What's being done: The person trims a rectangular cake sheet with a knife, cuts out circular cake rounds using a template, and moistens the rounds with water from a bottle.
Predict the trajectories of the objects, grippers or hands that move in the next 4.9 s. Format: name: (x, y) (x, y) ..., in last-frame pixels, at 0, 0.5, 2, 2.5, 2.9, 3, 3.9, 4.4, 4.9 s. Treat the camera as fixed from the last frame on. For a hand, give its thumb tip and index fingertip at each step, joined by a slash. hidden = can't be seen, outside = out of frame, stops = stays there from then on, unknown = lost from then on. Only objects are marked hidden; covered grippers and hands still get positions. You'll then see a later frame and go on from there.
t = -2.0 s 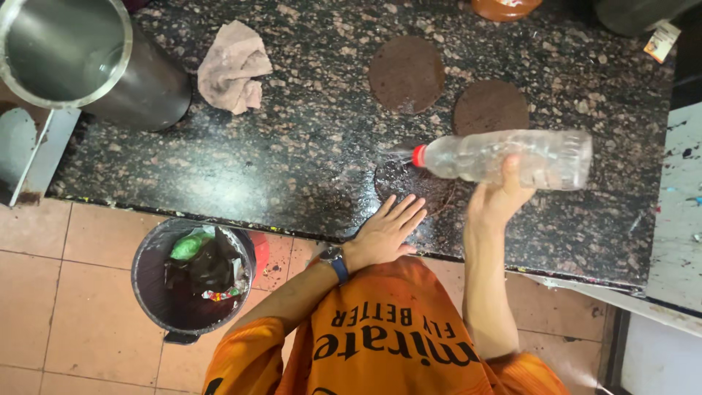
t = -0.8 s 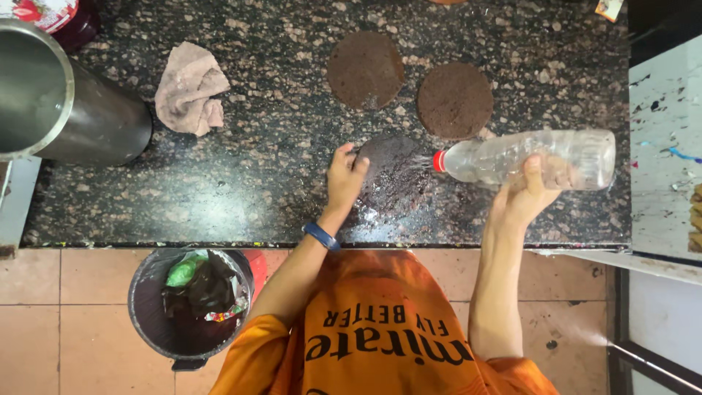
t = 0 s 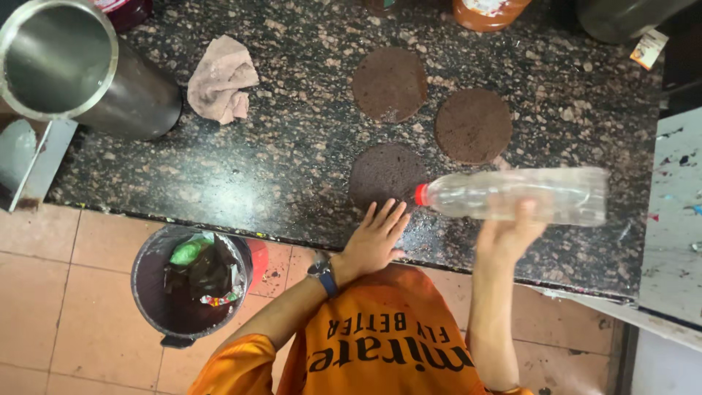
clear plastic bottle with red cap: (516, 195) (487, 143) (637, 121) (649, 128) (693, 150) outside (632, 106) (662, 115) (667, 145)
chocolate cake round: (473, 125) (473, 125) (473, 125) (476, 130) (531, 110) (516, 120) (527, 128) stops
left hand: (404, 255)/(408, 214) (388, 179)/(374, 145) (530, 177)/(527, 134) (479, 114)/(469, 105) (525, 130)/(532, 109) (537, 161)/(550, 133) (530, 188)/(521, 150) (556, 175)/(549, 128) (524, 194)/(520, 152)
right hand: (524, 207)/(539, 181) (486, 146)/(510, 130) (662, 124)/(673, 120) (658, 121)/(684, 121) outside outside (637, 108)/(661, 83) (672, 109)/outside (667, 141)/outside

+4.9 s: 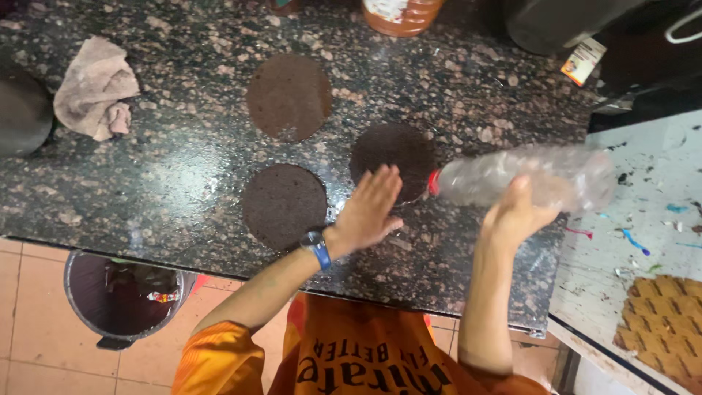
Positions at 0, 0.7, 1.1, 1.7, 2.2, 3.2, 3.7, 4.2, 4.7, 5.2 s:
clear plastic bottle with red cap: (524, 179) (526, 215) (527, 213) (481, 158) (436, 174) (431, 215) (467, 224) (481, 244) (416, 249) (440, 258)
chocolate cake round: (392, 162) (392, 162) (394, 165) (369, 128) (338, 131) stops
chocolate cake round: (288, 97) (288, 97) (288, 97) (288, 97) (256, 106) (242, 123) (266, 121) (357, 211) stops
left hand: (404, 221)/(400, 176) (387, 187)/(370, 158) (378, 185)/(373, 174) (371, 171)/(352, 141) (286, 121)/(255, 90) (225, 128)/(237, 114) (251, 140)/(249, 117) (332, 233)/(316, 203) (360, 286)/(359, 247) (383, 275)/(383, 228)
right hand: (519, 177)/(565, 166) (547, 222)/(536, 204) (546, 221)/(527, 198) (485, 161)/(493, 145) (467, 184)/(453, 159) (459, 235)/(444, 200) (498, 246)/(480, 210) (495, 254)/(494, 227) (414, 264)/(454, 233) (424, 261)/(476, 251)

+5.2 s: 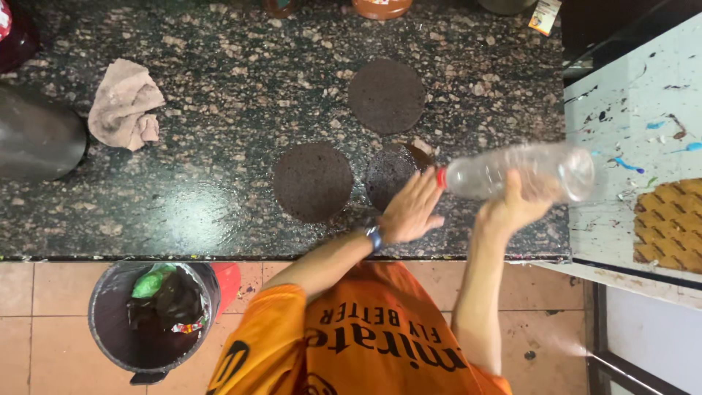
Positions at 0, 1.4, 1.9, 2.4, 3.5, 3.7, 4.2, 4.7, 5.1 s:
clear plastic bottle with red cap: (518, 173) (556, 202) (488, 159) (515, 160) (524, 152) (523, 196) (483, 198) (534, 186) (502, 150)
chocolate cake round: (401, 179) (407, 170) stops
left hand: (447, 222)/(443, 176) (414, 244)/(432, 205) (417, 246)/(425, 204) (407, 195)/(399, 156) (452, 200)/(445, 157) (429, 239)/(435, 198) (400, 249)/(404, 209) (426, 236)/(427, 197) (427, 227)/(429, 189)
right hand: (507, 173)/(549, 164) (576, 211)/(581, 193) (499, 158)/(522, 147) (509, 159)/(544, 156) (521, 152)/(554, 148) (528, 193)/(553, 190) (491, 202)/(513, 200) (539, 187)/(558, 188) (510, 151)/(528, 147)

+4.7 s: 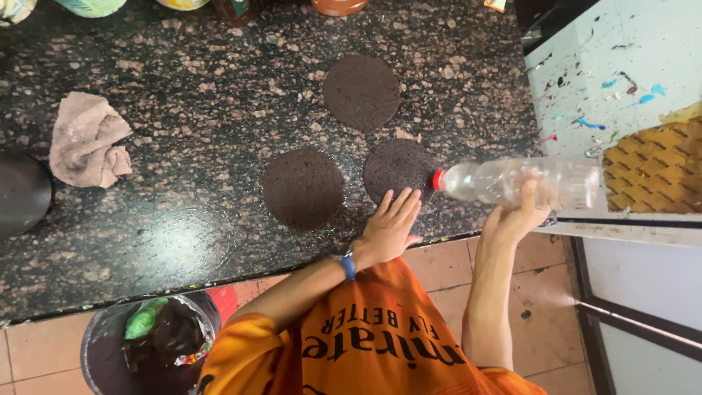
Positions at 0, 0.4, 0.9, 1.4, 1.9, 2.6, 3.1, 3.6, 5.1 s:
clear plastic bottle with red cap: (521, 182) (486, 148) (504, 157) (482, 181) (297, 97) outside stops
long metal palette knife: hidden hidden hidden hidden hidden hidden outside outside (209, 183)
left hand: (419, 240)/(416, 201) (419, 232)/(417, 193) (433, 206)/(423, 164) (436, 224)/(428, 182) (311, 91)/(283, 62) (301, 77)/(261, 54) (349, 130)/(353, 120) (355, 136)/(359, 128) (133, 128)/(111, 120)
right hand: (526, 182)/(544, 180) (493, 149)/(511, 143) (505, 158)/(533, 144) (517, 179)/(497, 162) (346, 142)/(327, 140) outside outside outside (258, 217)/(260, 225)

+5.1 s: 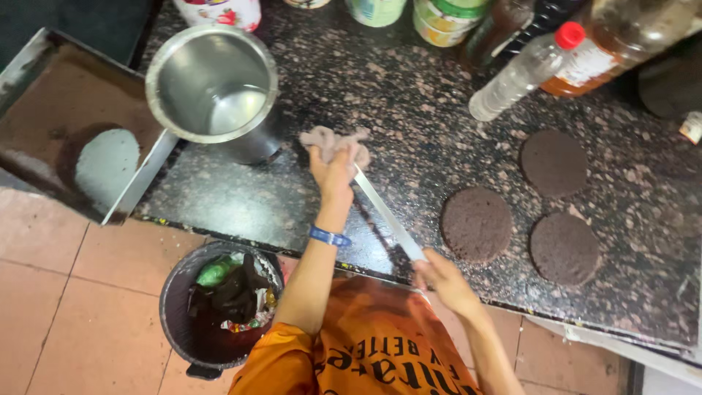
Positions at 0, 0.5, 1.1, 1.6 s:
pinkish wiping cloth: (335, 146) (366, 209) (364, 157) (364, 157)
long metal palette knife: (387, 215) (403, 158) (585, 268) outside
left hand: (347, 147)/(332, 134) (371, 207)/(365, 199) (401, 199)/(390, 184) (605, 333)/(605, 340)
right hand: (420, 263)/(417, 271) (393, 198)/(384, 193) (535, 320)/(539, 300) outside

